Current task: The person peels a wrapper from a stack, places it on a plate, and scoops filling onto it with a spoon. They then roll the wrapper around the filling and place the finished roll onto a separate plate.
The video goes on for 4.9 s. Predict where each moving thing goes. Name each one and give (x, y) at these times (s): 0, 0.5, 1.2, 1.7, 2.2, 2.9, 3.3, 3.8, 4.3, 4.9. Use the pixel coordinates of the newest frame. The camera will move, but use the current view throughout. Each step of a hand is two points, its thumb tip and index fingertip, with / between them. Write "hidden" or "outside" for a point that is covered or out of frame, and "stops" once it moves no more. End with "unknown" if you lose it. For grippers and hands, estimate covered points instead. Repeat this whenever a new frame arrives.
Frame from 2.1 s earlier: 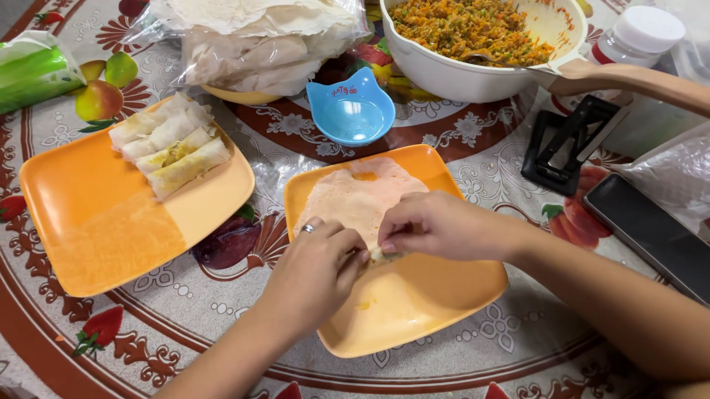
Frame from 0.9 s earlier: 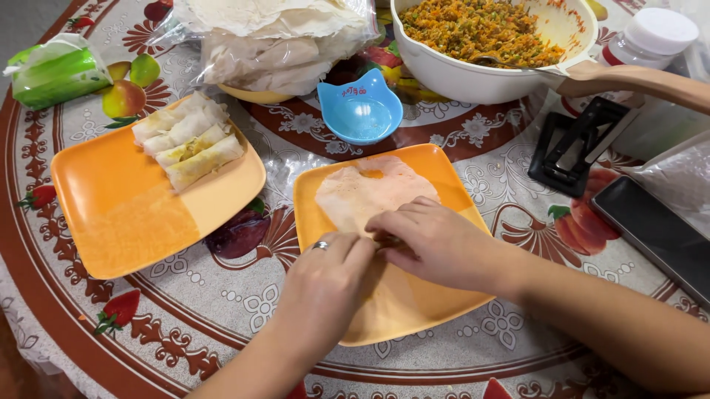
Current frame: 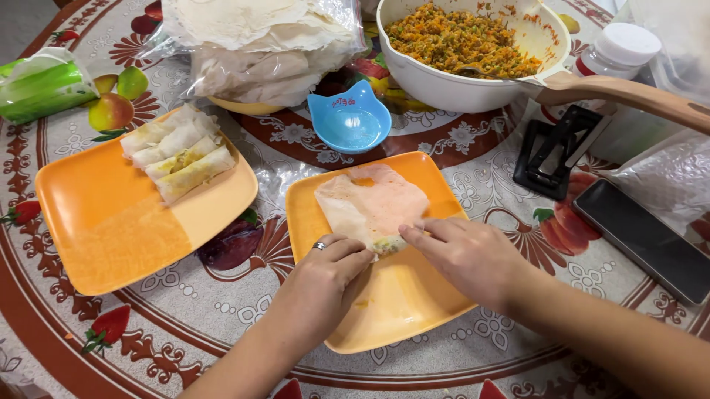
spring roll (wrapper with vegetable filling): (375, 219) (366, 223) (364, 217) (369, 225) (367, 221) (362, 216) (368, 237) (366, 230) (362, 227) (367, 237)
left hand: (366, 275)/(371, 255) (367, 275)/(369, 257) (354, 245)/(355, 236) (359, 270)/(364, 250) (353, 243)/(357, 232) (347, 253)/(345, 233) (352, 272)/(348, 256) (347, 256)/(346, 241) (374, 291)/(364, 250) (380, 300)/(364, 252)
right hand: (431, 255)/(405, 227) (409, 260)/(391, 245) (391, 238)/(384, 226) (402, 255)/(388, 241) (394, 242)/(385, 230) (393, 244)/(380, 228) (397, 261)/(386, 244) (387, 237)/(386, 229) (385, 261)/(379, 249) (352, 146)/(353, 148)

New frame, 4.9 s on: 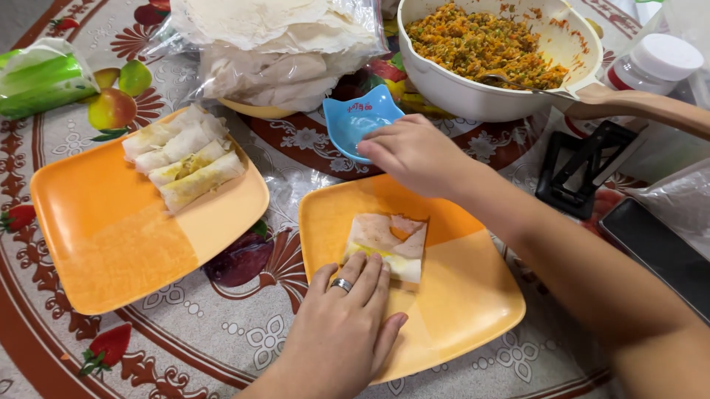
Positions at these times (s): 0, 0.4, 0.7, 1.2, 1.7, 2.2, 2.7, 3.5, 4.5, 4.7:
right hand: (370, 156)/(369, 157) (391, 249)/(364, 240) (389, 241)/(364, 232) (381, 152)/(369, 146) (405, 207)/(379, 205) (378, 150)/(366, 148) (388, 231)/(355, 225) (377, 157)/(356, 146) (446, 293)/(411, 249) (443, 291)/(409, 249)

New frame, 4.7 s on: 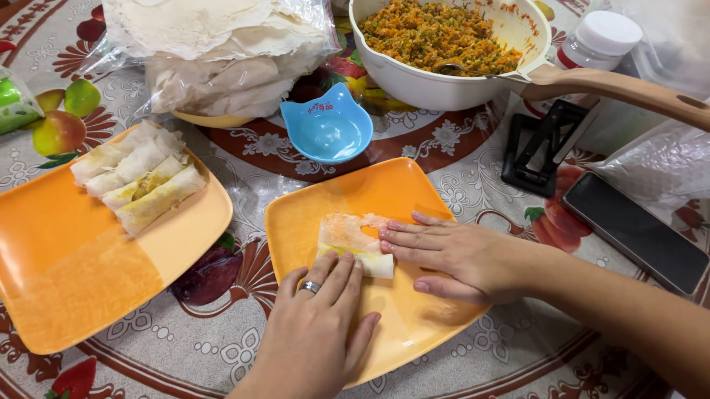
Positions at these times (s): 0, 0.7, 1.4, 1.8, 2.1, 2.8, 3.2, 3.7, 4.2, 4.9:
spring roll (wrapper with vegetable filling): (357, 250) (363, 253) (372, 269) (371, 272) (370, 273) (369, 270) (368, 272) (369, 278) (370, 270) (370, 279)
left hand: (373, 317)/(354, 267) (326, 284)/(344, 251) (354, 318)/(356, 290) (353, 322)/(359, 293) (355, 318)/(355, 286) (353, 314)/(349, 285) (353, 318)/(351, 288) stops
right hand: (419, 287)/(382, 247) (387, 299)/(376, 268) (414, 246)/(393, 251) (388, 263)/(377, 261) (387, 259)/(390, 238) (360, 175)/(346, 154) (354, 178)/(335, 174) (394, 263)/(364, 257) (408, 248)/(391, 246) (379, 263)/(380, 235)

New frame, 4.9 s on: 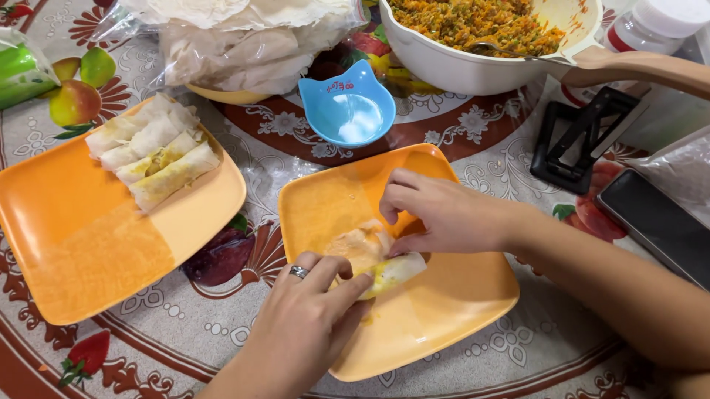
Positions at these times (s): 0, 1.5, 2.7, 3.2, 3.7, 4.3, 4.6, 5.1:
spring roll (wrapper with vegetable filling): (384, 267) (364, 249) (361, 254) (346, 251) (341, 254) (341, 185) (321, 250) (364, 273)
left hand: (364, 310)/(366, 279) (343, 266)/(336, 255) (342, 262)/(336, 255) (345, 270)/(339, 249) (343, 271)/(336, 237) (292, 247)/(291, 214) (289, 246)/(289, 207) (288, 246)/(290, 208)
right hand: (395, 251)/(396, 223) (387, 239)/(379, 227) (383, 249)/(374, 237) (371, 269)/(359, 250) (361, 271)/(355, 249) (355, 199)/(346, 180) (343, 261)/(329, 241) (393, 278)/(374, 265)

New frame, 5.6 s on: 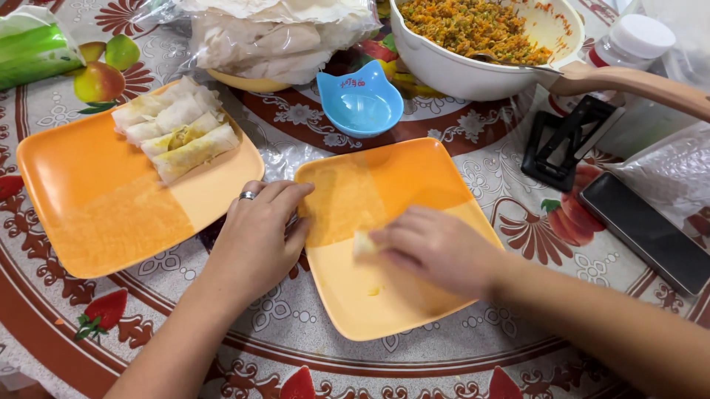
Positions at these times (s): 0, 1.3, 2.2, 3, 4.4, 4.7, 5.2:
spring roll (wrapper with vegetable filling): (368, 244) (285, 203) (202, 166) (223, 150) (226, 150) (227, 152) (216, 161)
left hand: (304, 222)/(308, 188) (128, 126)/(110, 110) (201, 183)/(181, 167) (241, 163)/(218, 139) (241, 164)/(221, 138) (243, 165)/(224, 139) (245, 152)/(184, 86)
right hand: (388, 259)/(378, 238) (311, 208)/(299, 192) (240, 162)/(228, 149) (266, 19)/outside (256, 25)/(252, 8) (255, 5)/outside (250, 16)/outside

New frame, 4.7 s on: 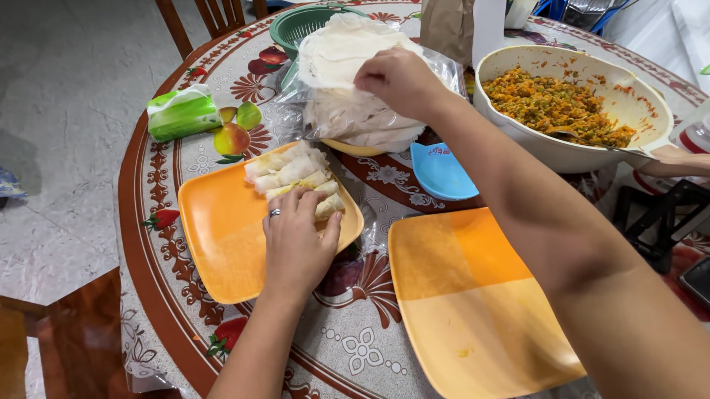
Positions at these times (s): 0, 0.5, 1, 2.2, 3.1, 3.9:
thin white wrapper sheet: (348, 53) (347, 59) (349, 63) hidden (666, 133) (605, 257)
thin white wrapper sheet: hidden hidden hidden (355, 74) (387, 38) (427, 69)
left hand: (338, 218)/(324, 195) (344, 208)/(308, 154) (333, 202)/(276, 167) (369, 134)/(303, 92) outside (490, 261)/(491, 235)
right hand: (361, 85)/(361, 81) (354, 93)/(357, 76) (364, 70)/(366, 60) unknown

